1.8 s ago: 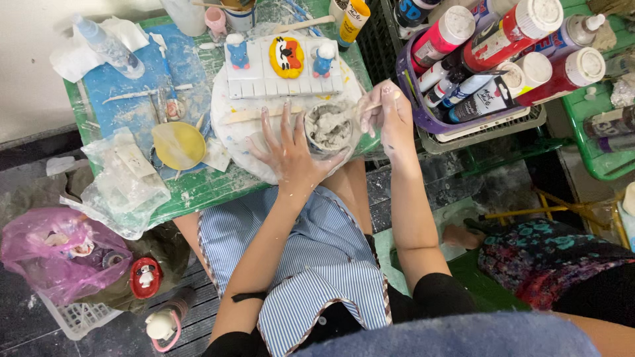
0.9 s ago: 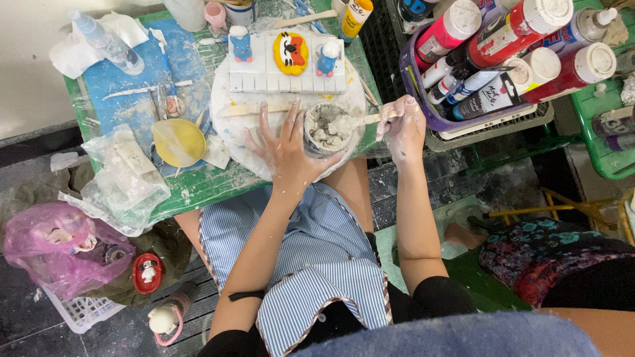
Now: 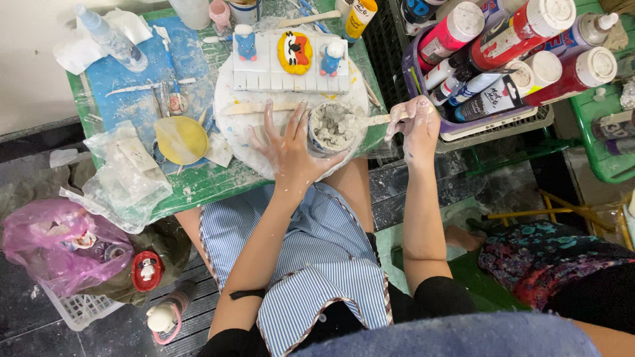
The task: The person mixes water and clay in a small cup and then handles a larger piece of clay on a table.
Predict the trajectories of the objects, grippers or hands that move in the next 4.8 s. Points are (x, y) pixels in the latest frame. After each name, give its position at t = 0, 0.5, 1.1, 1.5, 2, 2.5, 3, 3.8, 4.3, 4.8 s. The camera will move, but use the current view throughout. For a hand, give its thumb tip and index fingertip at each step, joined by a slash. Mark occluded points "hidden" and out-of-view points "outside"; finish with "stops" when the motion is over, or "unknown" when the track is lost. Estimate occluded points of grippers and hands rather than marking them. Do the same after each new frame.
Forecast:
clay-coated wooden spatula: (379, 120) (382, 121) (384, 128) (383, 126) (375, 119) (378, 118) (381, 118) (359, 94) (369, 117) (357, 116)
right hand: (426, 100)/(411, 115) (431, 102)/(415, 115) (429, 127)/(412, 131) (433, 126)/(415, 127) (416, 107)/(403, 117) (421, 104)/(407, 116) (421, 104)/(408, 109) (364, 57)/(361, 79) (380, 84)/(368, 113) (361, 82)/(352, 117)

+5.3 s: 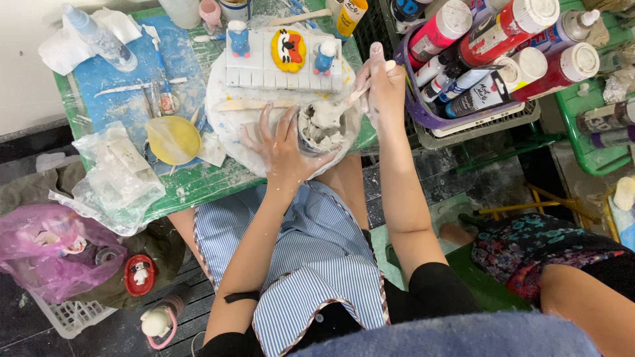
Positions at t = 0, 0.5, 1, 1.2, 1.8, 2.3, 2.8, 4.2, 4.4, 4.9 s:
clay-coated wooden spatula: (356, 94) (366, 108) (374, 110) (371, 129) (354, 152) (361, 115) (364, 118) (373, 135) (367, 137) (369, 139)
small cup of grey clay: (321, 128) (322, 127) (322, 127) (320, 127) (336, 126) (337, 131) (319, 135) stops
left hand: (336, 154)/(296, 112) (337, 153)/(295, 112) (336, 152)/(295, 110) (338, 150)/(294, 110) (346, 151)/(307, 113) (348, 154)/(311, 116) (335, 157)/(292, 116) stops
right hand: (380, 47)/(362, 85) (382, 82)/(372, 105) (399, 82)/(384, 104) (393, 116)/(382, 128) (349, 141)/(354, 153) (358, 91)/(370, 110) (388, 85)/(373, 100) (395, 140)/(385, 141) (401, 147)/(389, 149) (408, 138)/(394, 141)

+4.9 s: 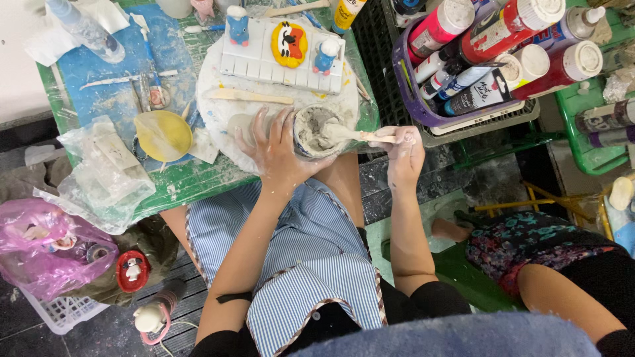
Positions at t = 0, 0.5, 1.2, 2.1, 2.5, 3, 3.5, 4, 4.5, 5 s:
clay-coated wooden spatula: (369, 137) (375, 136) (364, 137) (408, 142) (382, 126) (367, 121) (364, 117) (366, 114) (370, 113) (398, 116)
right hand: (409, 136)/(395, 139) (421, 130)/(405, 137) (414, 132)/(392, 145) (471, 140)/(443, 146) (427, 115)/(407, 127) (397, 106)/(388, 116) (394, 98)/(381, 103) (391, 98)/(382, 102) (398, 97)/(389, 101) (430, 103)/(420, 106)

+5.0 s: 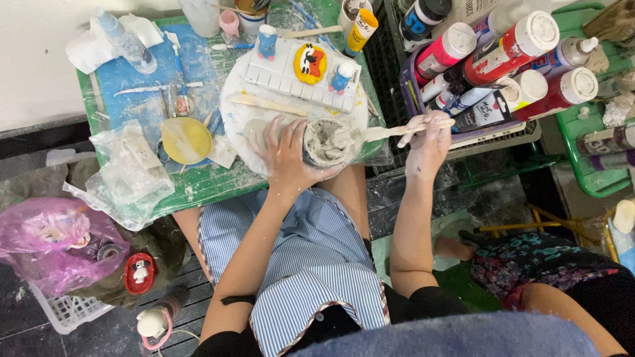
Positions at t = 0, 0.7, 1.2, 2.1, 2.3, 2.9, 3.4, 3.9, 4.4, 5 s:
clay-coated wooden spatula: (407, 129) (388, 149) (365, 171) (376, 136) (377, 134) (367, 116) (363, 143) (354, 131) (365, 116) (376, 128)
right hand: (437, 117)/(428, 120) (416, 150)/(405, 146) (358, 185)/(363, 183) (393, 141)/(384, 139) (385, 142)/(382, 135) (372, 111)/(365, 109) (374, 122)/(365, 131) (359, 103)/(351, 119) (381, 83)/(368, 103) (412, 100)/(394, 120)

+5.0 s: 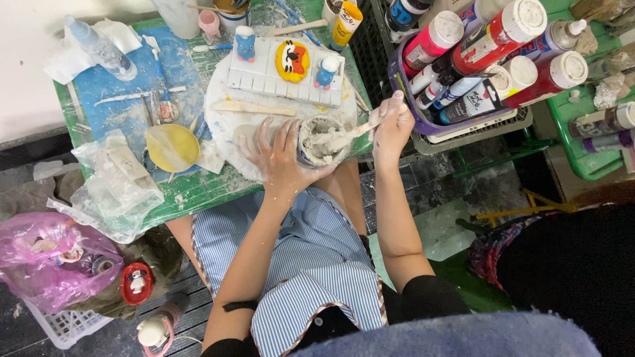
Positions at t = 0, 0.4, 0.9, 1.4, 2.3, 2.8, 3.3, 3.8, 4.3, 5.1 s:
clay-coated wooden spatula: (366, 127) (400, 131) (353, 126) (364, 126) (359, 122) (378, 119) (365, 128) (381, 126) (356, 114) (341, 122)
left hand: (334, 165)/(295, 122) (328, 169)/(290, 125) (328, 172)/(291, 126) (322, 175)/(290, 125) stops
right hand: (401, 97)/(383, 117) (449, 113)/(427, 123) (385, 101)/(374, 119) (404, 111)/(382, 121) (391, 107)/(377, 119) (411, 108)/(395, 116) (393, 119)/(384, 115) (418, 119)/(410, 116) (372, 103)/(366, 107) (336, 104)/(341, 112)

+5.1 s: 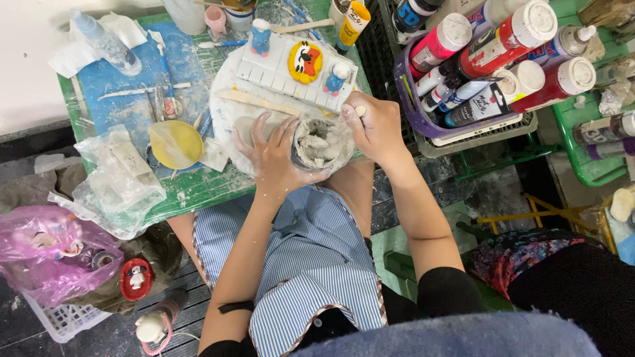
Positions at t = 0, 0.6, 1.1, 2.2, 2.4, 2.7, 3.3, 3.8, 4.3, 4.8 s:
clay-coated wooden spatula: (349, 123) (357, 132) (352, 144) (351, 106) (358, 121) (365, 125) (379, 114) (368, 125) (388, 134) (391, 142)
right hand: (344, 105)/(350, 113) (359, 105)/(359, 124) (350, 125)/(345, 142) (358, 73)/(349, 104) (377, 87)/(359, 111) (394, 94)/(378, 119) (417, 72)/(398, 101) (401, 99)/(381, 124) (437, 113)/(410, 130) (440, 146)/(409, 144)

